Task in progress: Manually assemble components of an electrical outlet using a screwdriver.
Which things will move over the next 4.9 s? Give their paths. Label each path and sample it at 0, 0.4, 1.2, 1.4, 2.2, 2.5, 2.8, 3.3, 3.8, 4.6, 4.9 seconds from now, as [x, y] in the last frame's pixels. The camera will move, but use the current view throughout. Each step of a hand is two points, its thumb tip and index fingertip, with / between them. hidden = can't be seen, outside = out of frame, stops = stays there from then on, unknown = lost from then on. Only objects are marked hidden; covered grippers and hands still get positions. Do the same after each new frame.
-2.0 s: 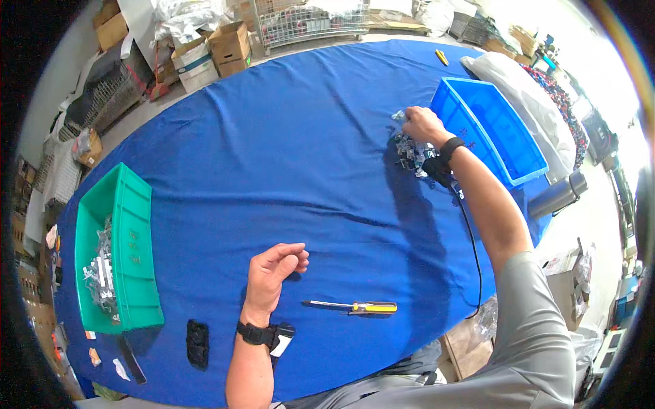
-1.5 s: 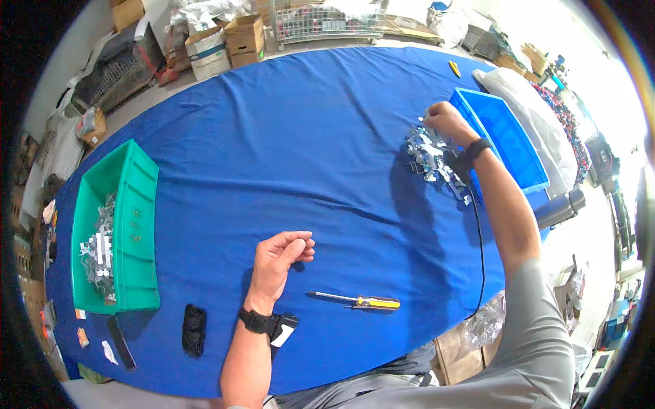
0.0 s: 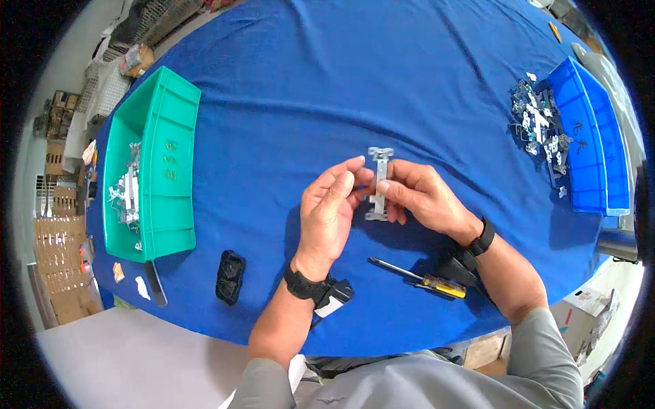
metal outlet bracket with green screw: [380, 184] [383, 185] [369, 202] [374, 159] [356, 188] [358, 198] [359, 199] [354, 196] [341, 201] [342, 183] [345, 181]
yellow-handled screwdriver: [422, 279] [422, 279] [422, 279] [422, 279] [422, 279] [422, 279] [423, 277] [437, 159] [420, 163] [421, 155] [423, 152]
left hand: [342, 174]/[358, 160] [347, 171]/[361, 156] [354, 170]/[374, 169] [341, 168]/[357, 153] [334, 169]/[343, 160] [343, 165]/[353, 166] [348, 167]/[356, 168] [343, 165]/[349, 164] [323, 173]/[330, 168] [330, 151]/[338, 148] [336, 152]/[343, 142]
right hand: [380, 182]/[379, 196] [385, 173]/[378, 185] [386, 179]/[383, 169] [397, 159]/[397, 158] [378, 204]/[387, 196] [405, 190]/[418, 187] [439, 290]/[452, 267] [459, 173]/[457, 163] [448, 162]/[446, 154] [452, 152]/[443, 147] [453, 149]/[446, 145]

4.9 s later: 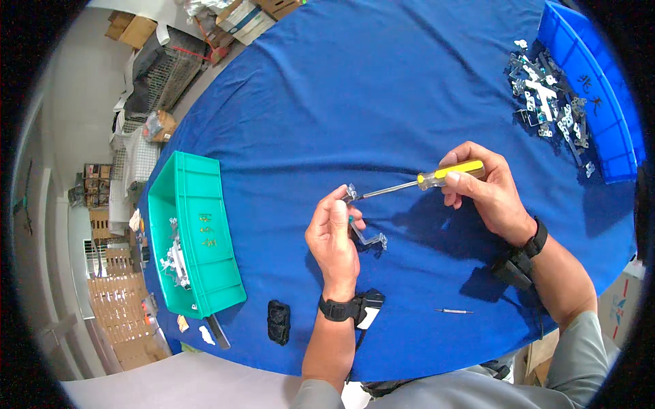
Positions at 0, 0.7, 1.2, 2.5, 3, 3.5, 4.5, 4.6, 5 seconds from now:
right hand: [448, 173]/[444, 167] [448, 172]/[443, 167] [449, 170]/[444, 168] [456, 162]/[449, 163] [451, 169]/[445, 168] [450, 169]/[445, 167] [443, 175]/[443, 166] [442, 187]/[442, 177] [438, 194]/[441, 178]

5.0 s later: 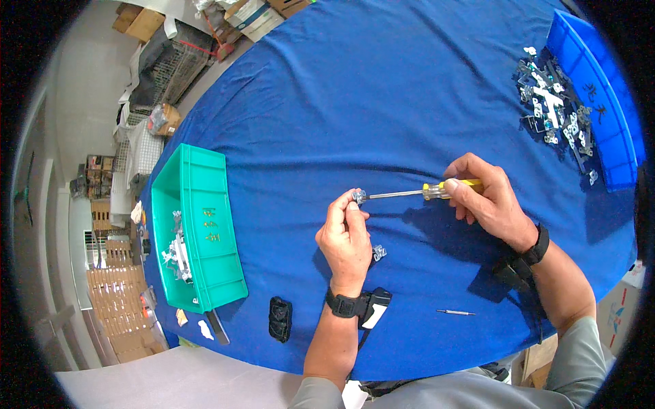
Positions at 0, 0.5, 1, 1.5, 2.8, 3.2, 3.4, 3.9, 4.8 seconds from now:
yellow-handled screwdriver: [427, 191] [433, 187] [433, 182] [433, 181] [434, 180] stops
right hand: [447, 195]/[449, 180] [456, 178]/[454, 175] [456, 171]/[454, 172] [457, 171]/[455, 172] [460, 167]/[459, 162] [460, 176]/[460, 155] [464, 174]/[463, 162] [466, 167]/[461, 152] [465, 164]/[461, 159]

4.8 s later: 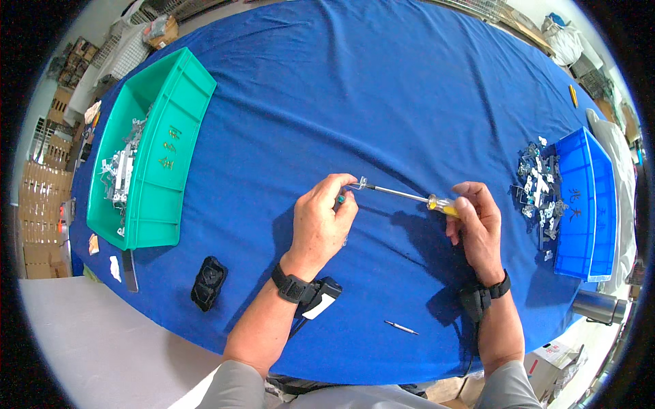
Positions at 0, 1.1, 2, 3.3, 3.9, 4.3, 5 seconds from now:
metal outlet bracket with green screw: [344, 203] [345, 204] [345, 202] [328, 202] stops
left hand: [349, 192]/[352, 178] [348, 194]/[351, 182] [353, 191]/[354, 182] [336, 191]/[338, 181] stops

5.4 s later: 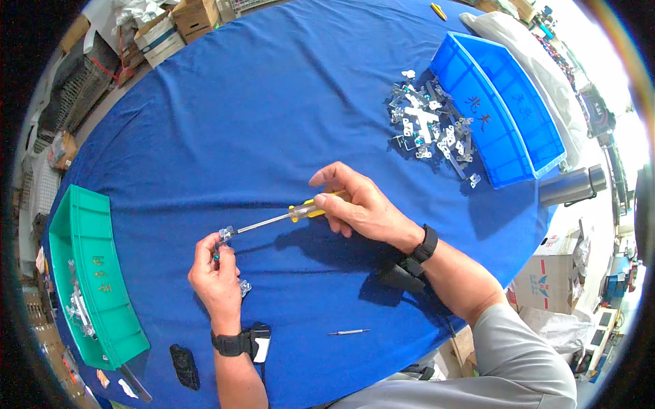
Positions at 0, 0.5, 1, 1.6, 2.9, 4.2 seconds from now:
right hand: [319, 200]/[314, 188] [327, 199]/[321, 181] [327, 191]/[322, 177] [328, 192]/[323, 185] [330, 198]/[324, 186] [331, 218]/[322, 203]

